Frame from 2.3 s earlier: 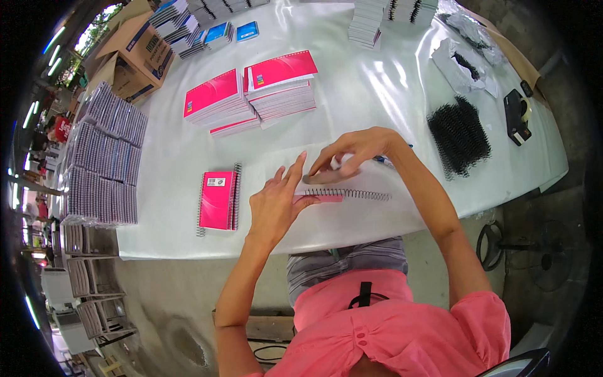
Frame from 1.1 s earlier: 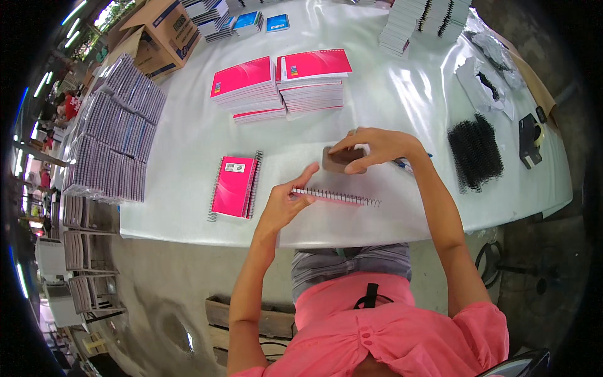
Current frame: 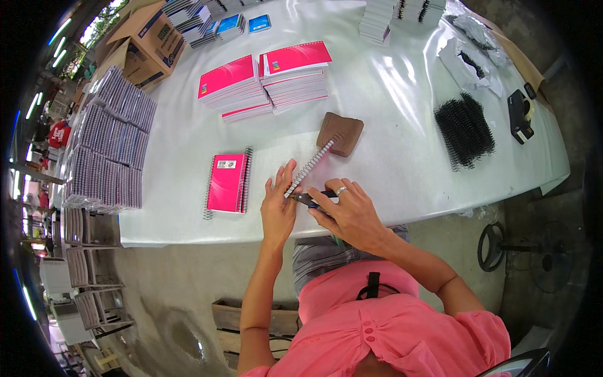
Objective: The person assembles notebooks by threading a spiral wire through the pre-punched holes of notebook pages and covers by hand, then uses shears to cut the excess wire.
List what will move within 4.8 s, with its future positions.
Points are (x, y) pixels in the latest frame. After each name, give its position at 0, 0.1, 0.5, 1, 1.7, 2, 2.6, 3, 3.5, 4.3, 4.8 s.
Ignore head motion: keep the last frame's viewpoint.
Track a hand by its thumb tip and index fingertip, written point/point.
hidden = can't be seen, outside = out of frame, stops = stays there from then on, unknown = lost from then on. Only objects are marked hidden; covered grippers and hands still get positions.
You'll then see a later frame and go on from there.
blue-handled wire shears: (314, 198) (313, 198) (306, 206) (401, 139) (412, 140) (417, 141) stops
pink notebook: (307, 172) (304, 172) (290, 172) (229, 181) stops
pink notebook: (296, 58) (296, 58) (296, 58) (296, 58) (297, 56) (312, 111) (332, 176) (333, 178) (327, 181) (323, 178) (321, 182)
black spiral wire: (312, 165) (305, 164) (296, 160) (246, 178) stops
black spiral wire: hidden hidden hidden hidden hidden hidden hidden (448, 119) (425, 132) (367, 168) (381, 178)
left hand: (302, 188)/(292, 162) (300, 185)/(290, 160) (286, 185)/(275, 160) (251, 211)/(233, 180) (227, 191)/(204, 166) (272, 164)/(222, 135) (350, 179)/(346, 137) (348, 179)/(351, 150) (339, 179)/(343, 152) (346, 176)/(345, 145) (348, 189)/(342, 143)
right hand: (315, 211)/(313, 190) (315, 211)/(312, 189) (315, 207)/(310, 201) (403, 141)/(406, 128) (312, 53)/(326, 54) (334, 107)/(339, 99) (344, 183)/(343, 168) (440, 120)/(443, 116) (409, 133)/(409, 125) (363, 170)/(363, 163) (349, 150)/(347, 132)

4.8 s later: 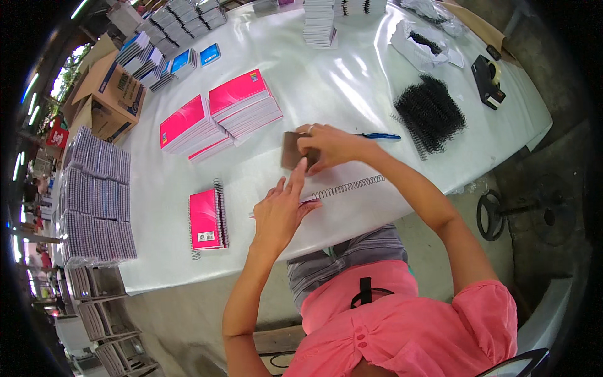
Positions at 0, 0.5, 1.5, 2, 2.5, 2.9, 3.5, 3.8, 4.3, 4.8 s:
brown rubber pad: (299, 151) (318, 173) (303, 174) (293, 182) (290, 172) (304, 149) stops
blue-handled wire shears: (373, 138) (373, 138) (373, 138) (373, 138) (373, 138) (366, 140) (305, 214) (305, 223) (356, 155) (356, 155)
pink notebook: (287, 206) (289, 200) (286, 201) (285, 203) (289, 204) (279, 200) (267, 188) (264, 190) (213, 212) (200, 220)
black spiral wire: (350, 187) (335, 183) (293, 193) (287, 200) (289, 199) (272, 191) (278, 185) (273, 186) (210, 206) (187, 230)
left hand: (320, 205)/(304, 161) (312, 201)/(288, 155) (293, 203)/(253, 161) (288, 203)/(241, 171) (283, 206)/(245, 172) (272, 208)/(264, 185) (288, 208)/(268, 183) (280, 209)/(263, 184) (198, 234)/(190, 193) (198, 220)/(190, 205)
right hand: (314, 165)/(309, 147) (340, 169)/(322, 169) (322, 165)/(302, 169) (314, 173)/(299, 173) (306, 175)/(292, 169) (346, 150)/(345, 129) (312, 223)/(302, 206) (306, 224)/(301, 216) (299, 193)/(291, 156) (230, 246)/(216, 234)

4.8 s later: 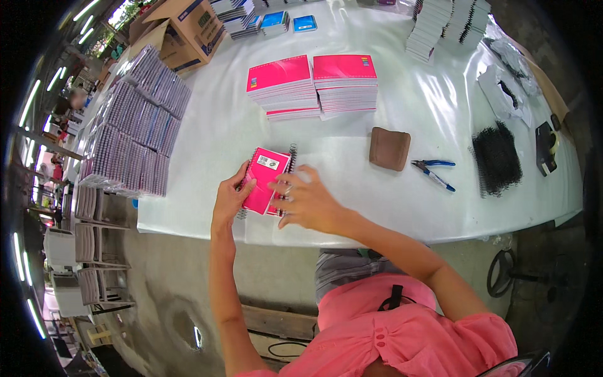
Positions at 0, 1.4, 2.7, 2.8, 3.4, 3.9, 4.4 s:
brown rubber pad: (389, 149) (389, 149) (389, 149) (389, 149) (386, 173) (387, 165) (369, 168)
pink notebook: (344, 68) (346, 156) (352, 188) stops
black spiral wire: hidden (414, 170) (411, 174) (410, 183) (407, 185) (400, 185) (388, 179)
left hand: (255, 179)/(248, 161) (348, 156)/(341, 131) (376, 185)/(376, 155) (380, 193)/(385, 162) (371, 196)/(365, 144) (363, 193)/(359, 139) (349, 193)/(342, 138)
right hand: (284, 216)/(274, 200) (396, 179)/(398, 167) (395, 177)/(395, 172) (392, 184)/(394, 179) (402, 175)/(386, 172) (405, 168)/(381, 165) (390, 166)/(373, 162)

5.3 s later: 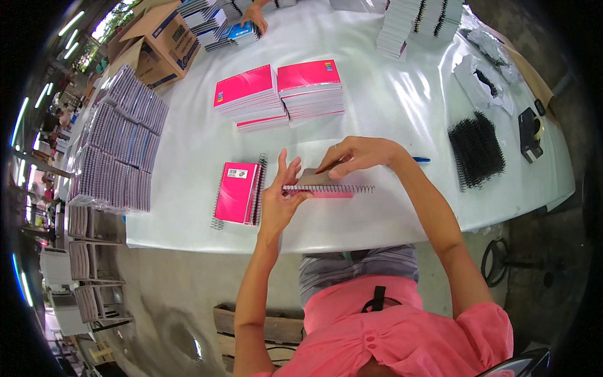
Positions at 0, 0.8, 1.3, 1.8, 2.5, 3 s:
brown rubber pad: (318, 176) (367, 136) stops
blue-handled wire shears: (413, 161) (405, 168) (335, 206) (326, 208) (394, 176) (394, 176)
pink notebook: (319, 193) (327, 191) (306, 175) (291, 168) (236, 187) (234, 190)
black spiral wire: (329, 188) (327, 178) (312, 164) (296, 167) (253, 186) (252, 188)
left hand: (316, 197)/(282, 150) (312, 194)/(313, 174) (311, 185)/(298, 160) (293, 190)/(279, 161) (263, 223)/(243, 186) (259, 199)/(243, 170)
right hand: (334, 177)/(321, 171) (402, 181)/(406, 160) (330, 218)/(326, 195) (331, 213)/(326, 206) (347, 87)/(357, 79) (328, 72)/(343, 63)

